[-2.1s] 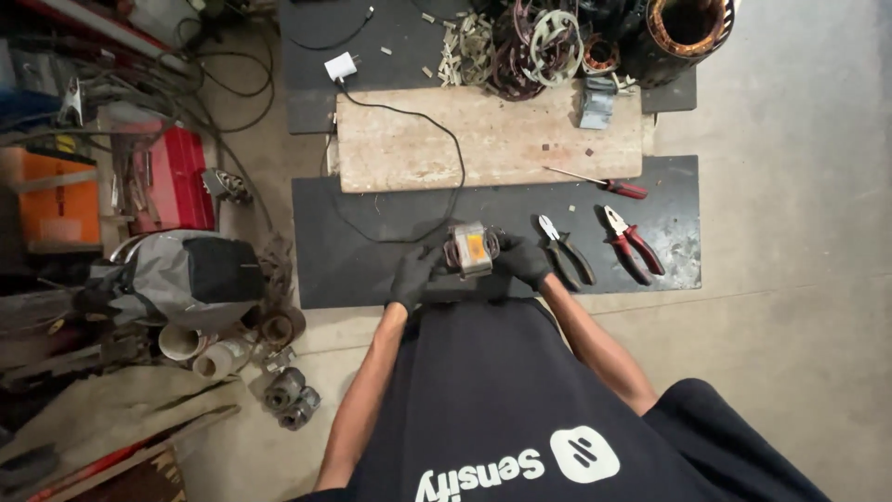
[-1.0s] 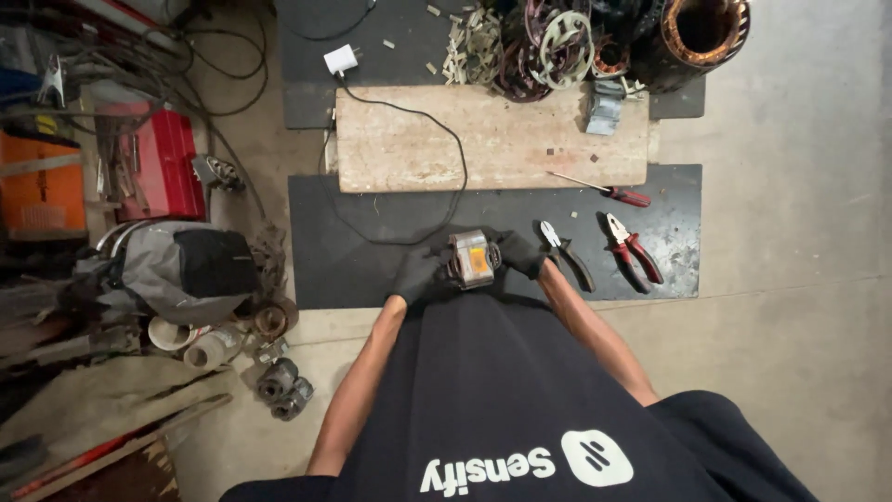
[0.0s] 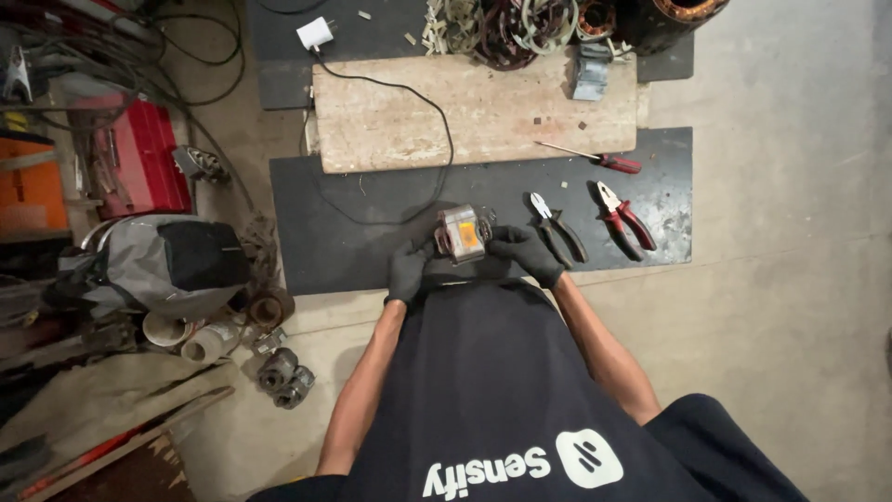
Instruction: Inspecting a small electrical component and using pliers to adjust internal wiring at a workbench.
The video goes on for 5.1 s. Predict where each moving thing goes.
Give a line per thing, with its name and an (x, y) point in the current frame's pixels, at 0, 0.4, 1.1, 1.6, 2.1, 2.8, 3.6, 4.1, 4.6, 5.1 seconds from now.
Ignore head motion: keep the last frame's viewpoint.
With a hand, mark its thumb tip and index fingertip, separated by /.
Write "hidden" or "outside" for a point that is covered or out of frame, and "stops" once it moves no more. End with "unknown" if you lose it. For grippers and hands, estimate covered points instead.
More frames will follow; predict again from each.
left hand: (428, 245)/(430, 242) (438, 249)/(437, 241) (425, 236)/(420, 233) (435, 235)/(432, 242) (441, 242)/(443, 238) (436, 236)/(430, 244) (443, 245)/(445, 232) (435, 252)/(434, 245) (442, 228)/(438, 227) (420, 238)/(416, 238)
right hand: (482, 245)/(483, 235) (484, 249)/(485, 244) (478, 225)/(477, 219) (477, 232)/(475, 222) (489, 234)/(491, 229) (478, 229)/(481, 227) (495, 232)/(497, 221) (495, 220)/(496, 213) (475, 218)/(479, 212) (485, 215)/(496, 194)

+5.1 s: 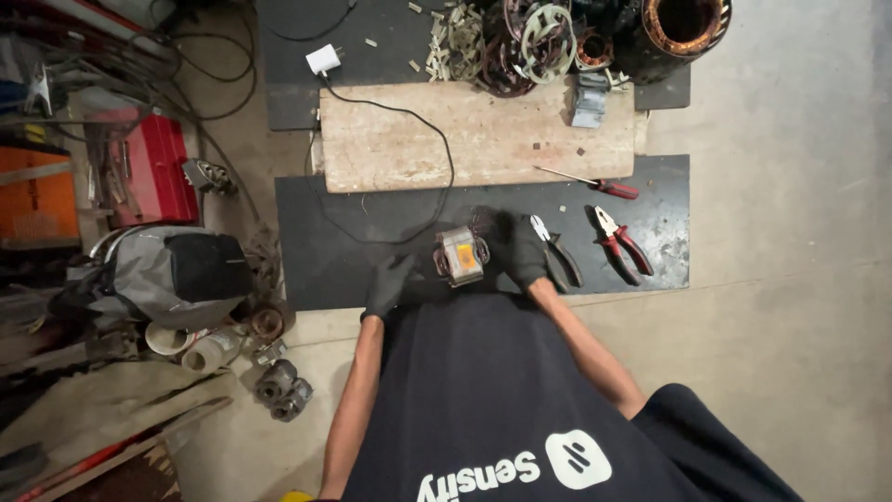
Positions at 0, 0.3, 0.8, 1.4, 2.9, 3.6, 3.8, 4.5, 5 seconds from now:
bundle of copper wire: (482, 220) (494, 222) (512, 224) (535, 227) (572, 194) (554, 225) (562, 235) (583, 261) (596, 278)
left hand: (421, 256)/(417, 255) (422, 260)/(419, 260) (422, 245)/(417, 244) (486, 221)/(480, 212) (567, 210)/(550, 169) (540, 239)/(538, 214) (554, 248)/(546, 235) (577, 235)/(567, 224) (589, 265)/(582, 262)
right hand: (485, 235)/(497, 215) (476, 233)/(471, 192) (473, 245)/(484, 237) (548, 198)/(534, 211) (607, 160)/(587, 160) (613, 175)/(575, 206) (633, 181)/(599, 226) (679, 194)/(637, 223) (617, 295)/(604, 295)

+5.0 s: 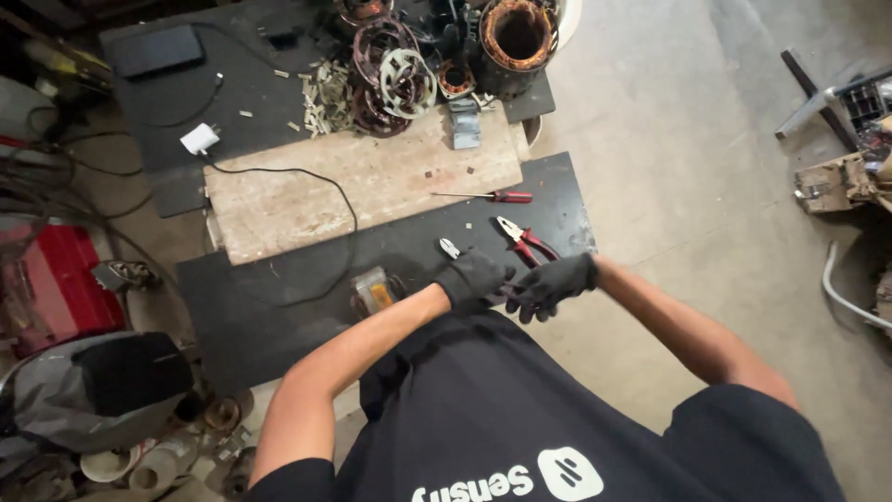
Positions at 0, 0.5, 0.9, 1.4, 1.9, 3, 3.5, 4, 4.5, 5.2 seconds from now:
bundle of copper wire: (507, 289) (508, 288) (500, 273) (498, 270) (516, 284) (494, 246) (513, 291) (495, 261) (496, 257) (498, 251)
left hand: (502, 277)/(495, 276) (503, 271)/(506, 269) (491, 267)/(492, 263) (487, 270)/(482, 269) (511, 287)/(508, 277) (484, 251)/(479, 258) (497, 282)/(509, 271) (481, 251)/(484, 240) (491, 256)/(488, 253) (484, 258)/(470, 233)
right hand: (523, 301)/(514, 304) (524, 300)/(521, 306) (509, 277)/(512, 274) (505, 271)/(505, 269) (528, 293)/(525, 299) (502, 250)/(499, 243) (527, 293)/(515, 296) (506, 269)/(504, 266) (494, 264)/(496, 274) (509, 257)/(506, 260)

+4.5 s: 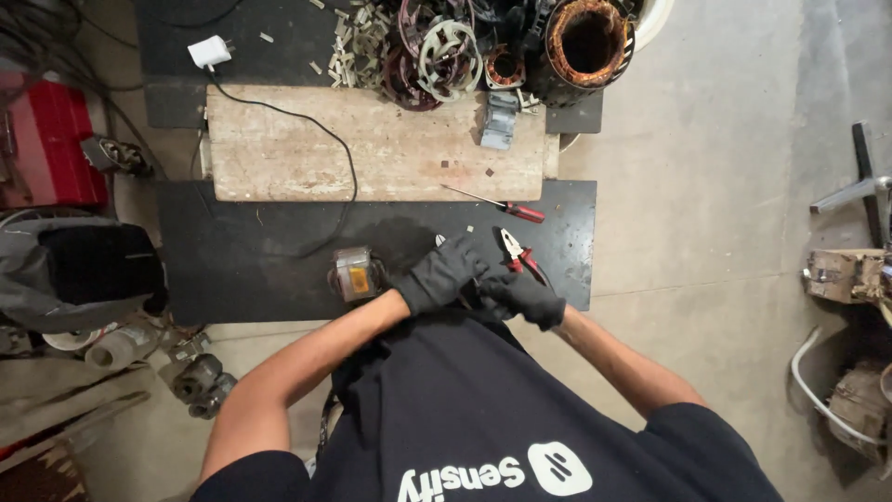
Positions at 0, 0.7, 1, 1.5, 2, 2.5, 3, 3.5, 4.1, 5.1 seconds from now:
bundle of copper wire: (487, 273) (490, 271) (469, 244) (445, 267) (394, 299) (389, 234) (403, 265) (390, 258) (400, 276) (384, 251)
left hand: (481, 272)/(480, 268) (474, 271)/(469, 241) (450, 276)/(450, 267) (426, 281)/(431, 276) (416, 278)/(413, 271) (405, 262)/(407, 258) (397, 265)/(399, 253) (394, 254)/(400, 247) (418, 266)/(409, 268) (286, 229)/(292, 235)
right hand: (481, 283)/(481, 293) (500, 279)/(496, 279) (486, 257)/(487, 253) (467, 256)/(475, 255) (445, 266)/(437, 263) (417, 247)/(425, 250) (420, 266)/(408, 258) (422, 261)/(423, 254) (410, 269)/(420, 268) (387, 257)/(392, 245)

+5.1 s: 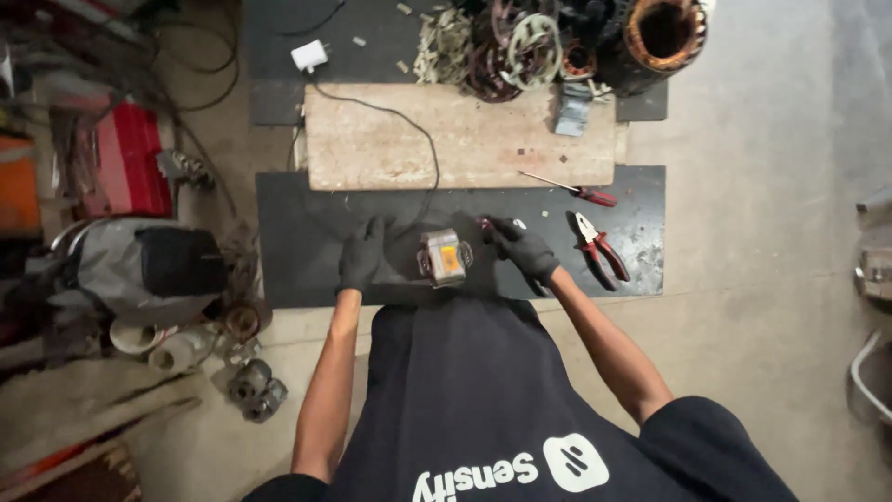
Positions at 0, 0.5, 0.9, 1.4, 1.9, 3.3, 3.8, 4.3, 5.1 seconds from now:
bundle of copper wire: (486, 224) (455, 240) (461, 247) (469, 246) (603, 192) (577, 167) stops
left hand: (386, 211)/(384, 220) (419, 255)/(414, 258) (428, 258)/(425, 252) (419, 256)/(421, 256) (401, 261)/(394, 255) (426, 253)/(429, 245) (427, 267)/(428, 259) (418, 246)/(418, 242) (419, 265)/(421, 256)
right hand: (485, 233)/(484, 224) (454, 243)/(453, 233) (467, 236)/(471, 230) (474, 233)/(484, 229) (618, 181)/(617, 181) (500, 236)/(503, 227) (459, 258)/(470, 241) (465, 246)/(464, 239) (474, 253)/(476, 250)

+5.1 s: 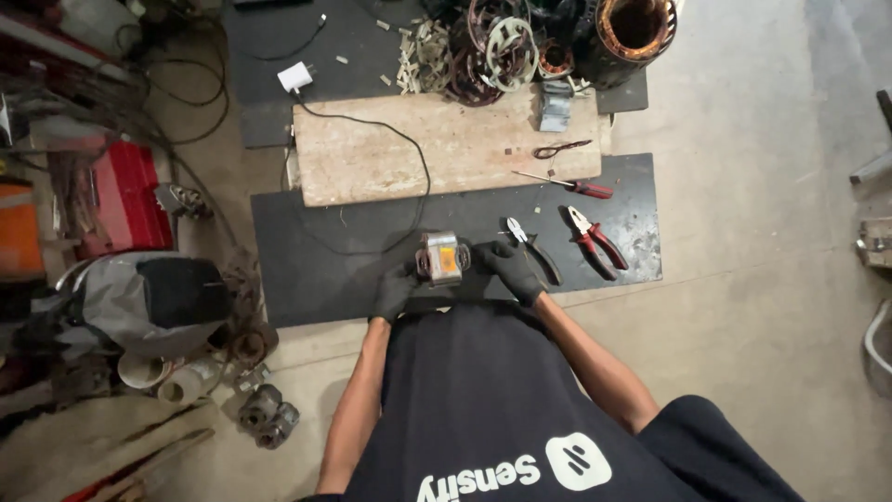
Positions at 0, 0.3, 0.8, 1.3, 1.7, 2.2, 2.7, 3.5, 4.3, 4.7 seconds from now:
bundle of copper wire: (559, 148) (559, 148) (559, 148) (559, 148) (559, 148) (559, 148) (678, 89) hidden outside outside
left hand: (422, 269)/(423, 261) (427, 271)/(426, 261) (415, 258)/(411, 253) (421, 257)/(420, 245) (422, 264)/(423, 257) (407, 229)/(404, 234) (550, 222)/(536, 211) (794, 353)/(801, 358) (832, 383)/(836, 388) (846, 383)/(858, 385)
right hand: (474, 253)/(477, 250) (477, 253)/(480, 245) (451, 247)/(452, 240) (461, 248)/(463, 243) (536, 238)/(535, 227) (580, 221)/(583, 212) (588, 125)/(591, 118) outside (853, 415)/(841, 414) (862, 350)/(843, 345)

